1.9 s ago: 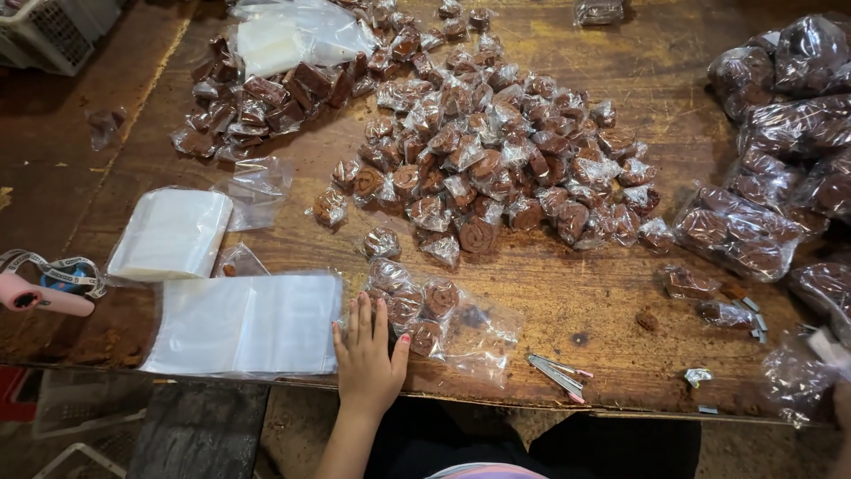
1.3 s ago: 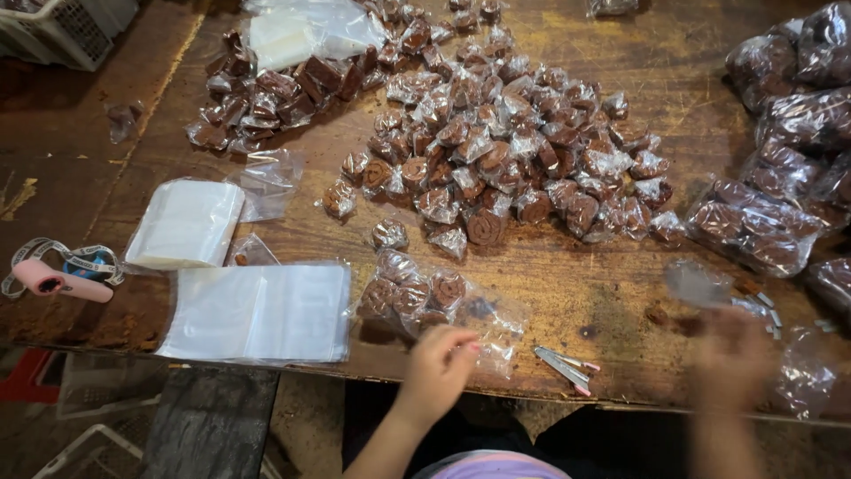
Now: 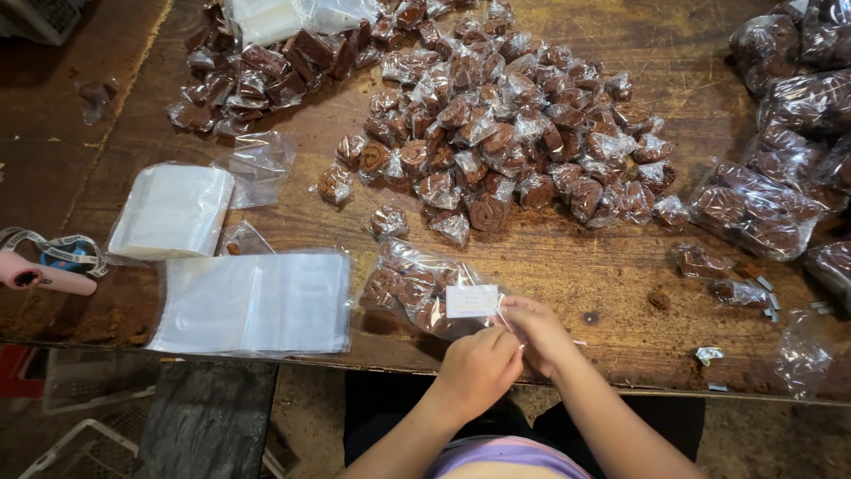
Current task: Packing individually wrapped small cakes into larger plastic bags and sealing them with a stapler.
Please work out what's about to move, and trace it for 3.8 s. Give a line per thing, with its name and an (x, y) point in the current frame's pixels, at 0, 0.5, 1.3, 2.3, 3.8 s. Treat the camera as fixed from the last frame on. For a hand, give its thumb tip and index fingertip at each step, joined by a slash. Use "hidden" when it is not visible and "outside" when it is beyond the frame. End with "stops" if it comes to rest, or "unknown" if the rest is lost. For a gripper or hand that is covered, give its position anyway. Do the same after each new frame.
clear bag of cakes: (425, 293) (423, 291) (493, 349) (504, 326) (516, 367)
white paper label: (471, 301) (438, 289) (487, 311) (517, 295) hidden
small metal stapler: (582, 359) (582, 359) (582, 359) (582, 359) (545, 361)
left hand: (516, 350)/(508, 355) (439, 340)/(476, 291) (495, 330)/(520, 307) (507, 277)/(516, 267) (503, 352)/(512, 318)
right hand: (496, 313)/(491, 314) (493, 325)/(471, 310) (514, 351)/(511, 282) (526, 287)/(522, 258) (523, 330)/(521, 349)

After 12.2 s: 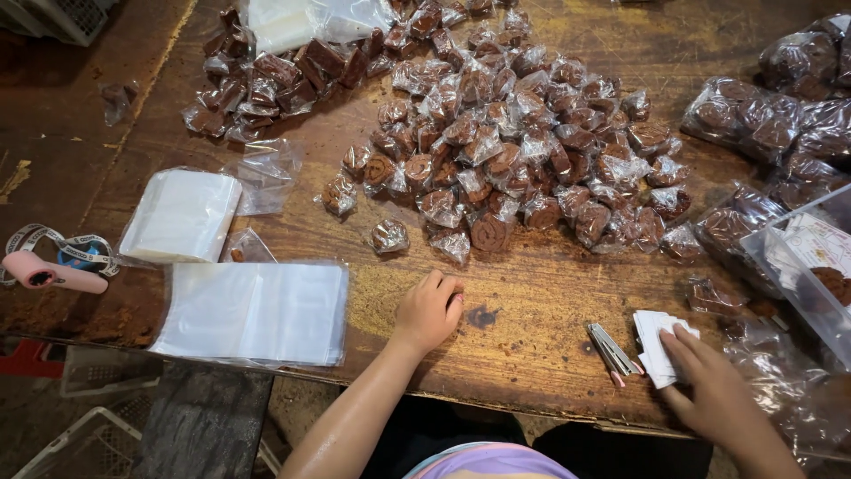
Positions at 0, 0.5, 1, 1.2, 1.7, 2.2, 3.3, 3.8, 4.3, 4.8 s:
clear plastic bag: hidden hidden hidden hidden (258, 317) (262, 313) (404, 318) (411, 320) (420, 328) (443, 340)
wrapped chocolate roll cake: hidden hidden hidden hidden hidden (538, 291) (530, 314) (512, 324) (457, 329) hidden
wrapped chocolate roll cake: hidden hidden hidden hidden hidden (501, 289) (475, 281) stops
left hand: (459, 299)/(458, 290) (461, 295)/(459, 285) (459, 295)/(459, 282) (450, 295)/(455, 292) (322, 317)/(311, 321) (320, 310)/(322, 306) (439, 358)/(447, 329) (437, 359)/(446, 324) (474, 383)/(487, 329) (475, 368)/(494, 321)

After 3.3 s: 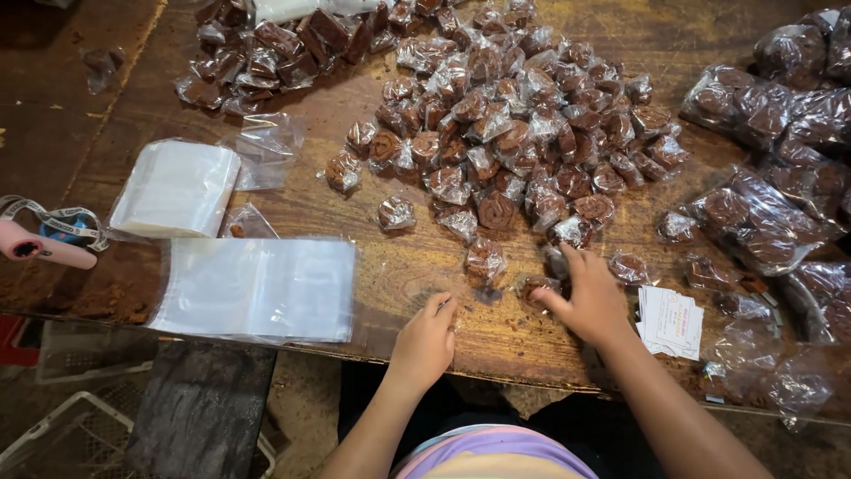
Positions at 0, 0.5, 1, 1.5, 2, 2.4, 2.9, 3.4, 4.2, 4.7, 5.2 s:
clear plastic bag: (412, 295) (421, 297) (430, 304) (454, 315) (454, 311) (456, 312) (462, 303) (462, 301) (432, 302) (436, 302) (441, 313)
wrapped chocolate roll cake: (537, 291) (522, 300) (466, 306) hidden hidden hidden hidden hidden hidden hidden hidden
wrapped chocolate roll cake: (485, 261) (485, 261) (485, 261) (485, 261) (485, 261) (485, 261) (485, 261) (485, 261) (553, 213) hidden hidden
wrapped chocolate roll cake: (628, 269) (628, 269) (628, 269) (625, 266) (566, 238) (563, 293) (481, 296) hidden hidden hidden hidden
wrapped chocolate roll cake: (572, 233) (572, 233) (572, 233) (572, 233) (572, 225) (574, 285) hidden hidden hidden hidden hidden
left hand: (448, 334)/(456, 306) (447, 334)/(456, 300) (485, 357)/(499, 303) (486, 342)/(504, 297) (487, 341)/(500, 304) (488, 342)/(503, 295) (492, 348)/(513, 297) (494, 334)/(497, 278) (473, 330)/(505, 307) (480, 350)/(477, 359) (458, 360)/(479, 317)
right hand: (536, 293)/(557, 249) (520, 328)/(512, 289) (483, 318)/(475, 300) (615, 277)/(624, 252) (578, 249)/(556, 225) (557, 312)/(549, 273) (499, 313)/(496, 284) (500, 306)/(508, 308) (548, 225)/(558, 203) (512, 245)/(522, 209) (491, 333)/(479, 327)

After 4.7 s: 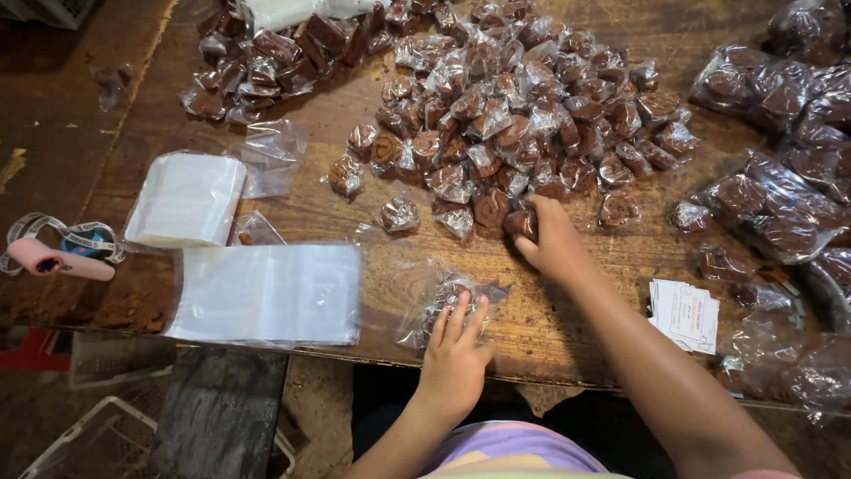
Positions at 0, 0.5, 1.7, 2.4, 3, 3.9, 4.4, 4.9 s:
clear plastic bag: (441, 303) (447, 314) (472, 317) (468, 310) (431, 294) (425, 293) (426, 295) (419, 291)
wrapped chocolate roll cake: (492, 208) (492, 208) (492, 208) (492, 208) (501, 210) (524, 243) (517, 349) (446, 314)
left hand: (487, 350)/(485, 359) (465, 361)/(485, 317) (467, 298)/(467, 263) (480, 331)/(465, 266) (425, 303)/(409, 249) (487, 335)/(496, 333) (470, 342)/(486, 292) (488, 358)/(507, 307)
right hand: (516, 243)/(525, 206) (497, 332)/(486, 326) (475, 364)/(483, 328) (559, 367)/(540, 354) (497, 216)/(518, 214) (521, 262)/(525, 247) (523, 338)/(488, 332) (452, 315)/(455, 281)

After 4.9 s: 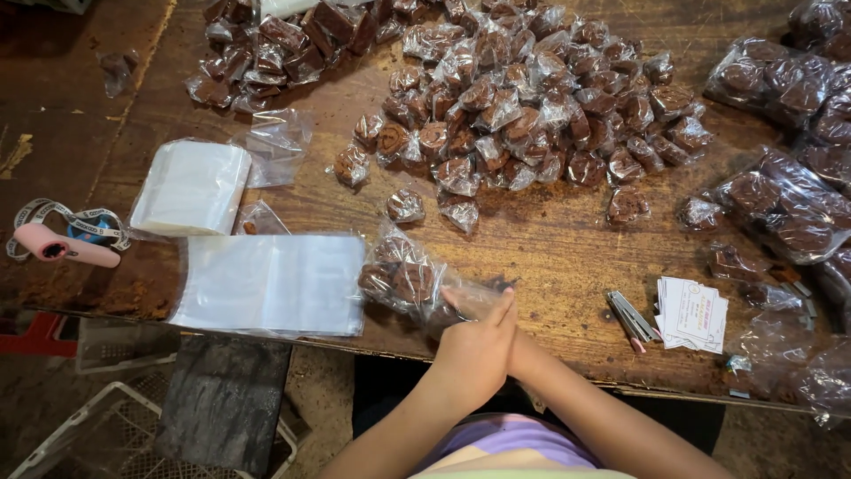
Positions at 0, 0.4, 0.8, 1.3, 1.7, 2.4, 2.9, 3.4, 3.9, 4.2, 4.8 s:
wrapped chocolate roll cake: (626, 205) (626, 205) (626, 205) (589, 221) (680, 224) (524, 334) hidden hidden hidden hidden hidden
wrapped chocolate roll cake: (699, 213) (699, 213) (699, 213) (699, 213) (700, 205) (543, 341) hidden hidden hidden hidden hidden
left hand: (490, 353)/(511, 303) (443, 290)/(430, 254) (459, 293)/(439, 257) (459, 294)/(441, 257) (461, 293)/(441, 254) (477, 316)/(486, 276) (498, 326)/(502, 275) (502, 320)/(518, 268) (471, 332)/(465, 265) (471, 320)/(467, 261) (447, 279)/(444, 246)
right hand: (455, 310)/(458, 276) (458, 318)/(463, 300) (493, 338)/(470, 313) (592, 238)/(595, 210) (694, 221)/(704, 189) (527, 322)/(500, 306) (490, 284)/(498, 262) (496, 284)/(491, 274) (468, 308)/(458, 278) (475, 316)/(467, 304) (477, 314)/(464, 275)

